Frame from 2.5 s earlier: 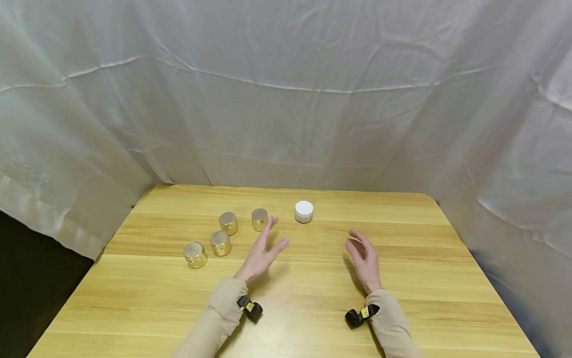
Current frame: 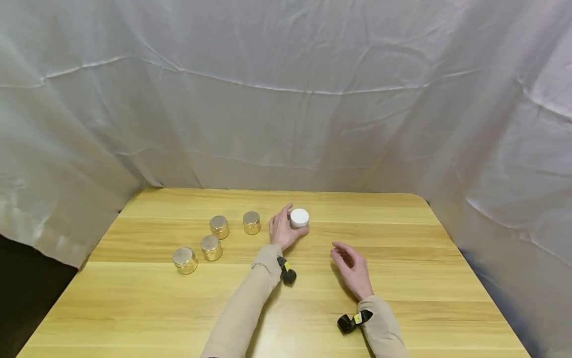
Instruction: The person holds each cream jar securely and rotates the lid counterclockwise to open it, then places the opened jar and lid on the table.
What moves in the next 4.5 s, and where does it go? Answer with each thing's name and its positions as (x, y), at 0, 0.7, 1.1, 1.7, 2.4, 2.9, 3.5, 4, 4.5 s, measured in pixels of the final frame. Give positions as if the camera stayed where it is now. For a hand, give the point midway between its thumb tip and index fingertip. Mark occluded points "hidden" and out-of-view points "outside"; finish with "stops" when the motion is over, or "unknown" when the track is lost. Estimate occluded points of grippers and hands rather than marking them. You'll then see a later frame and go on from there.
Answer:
white cream jar body: (299, 223) (300, 246) (297, 260) (291, 266) (293, 265) (292, 260) (292, 258) stops
white jar lid: (299, 216) (300, 238) (298, 252) (291, 259) (293, 256) (293, 251) (292, 247) (291, 244) (299, 248)
left hand: (302, 217) (302, 237) (299, 251) (292, 255) (293, 255) (294, 255) stops

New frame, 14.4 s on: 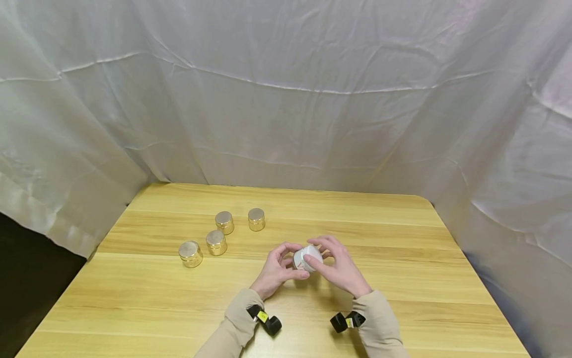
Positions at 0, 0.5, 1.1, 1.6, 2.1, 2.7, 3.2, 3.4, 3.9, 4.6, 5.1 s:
right hand: (308, 250) (307, 253) (309, 251) (308, 250) (308, 249) (309, 247) (308, 250) (309, 248) (309, 254) (312, 264) (317, 262)

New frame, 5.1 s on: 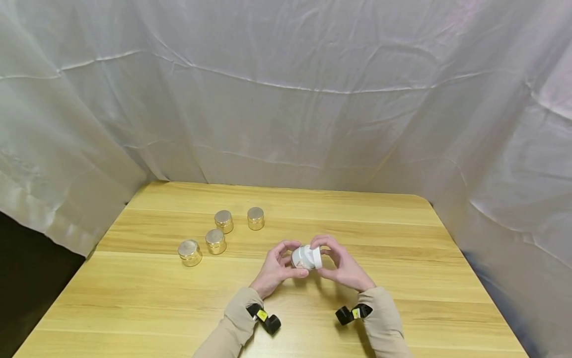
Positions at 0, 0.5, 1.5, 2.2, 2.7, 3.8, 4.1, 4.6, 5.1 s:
white cream jar body: (301, 259) (302, 258) (302, 259) (302, 259) (302, 259) (325, 250) (331, 240) (340, 233) (345, 227)
white jar lid: (316, 258) (334, 247) (359, 241) (361, 237) (362, 233) stops
left hand: (306, 259) (304, 257) (307, 260) (308, 260) (308, 260) (331, 250) (336, 239) (341, 231) (337, 227)
right hand: (317, 261) (336, 249) (362, 239) (364, 237) (366, 236) (357, 243) stops

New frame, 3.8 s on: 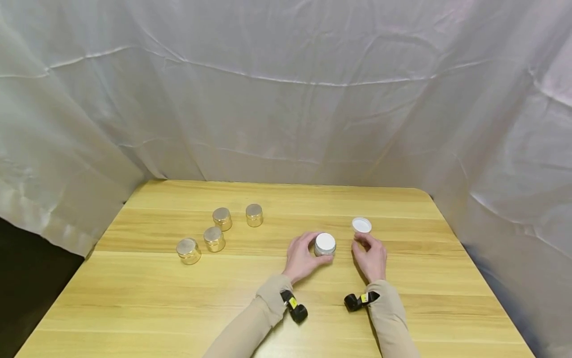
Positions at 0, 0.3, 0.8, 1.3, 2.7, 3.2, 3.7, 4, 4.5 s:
white cream jar body: (324, 246) (330, 236) (339, 229) (344, 223) stops
left hand: (330, 246) (335, 235) (340, 226) (336, 223) (259, 223) (253, 217) stops

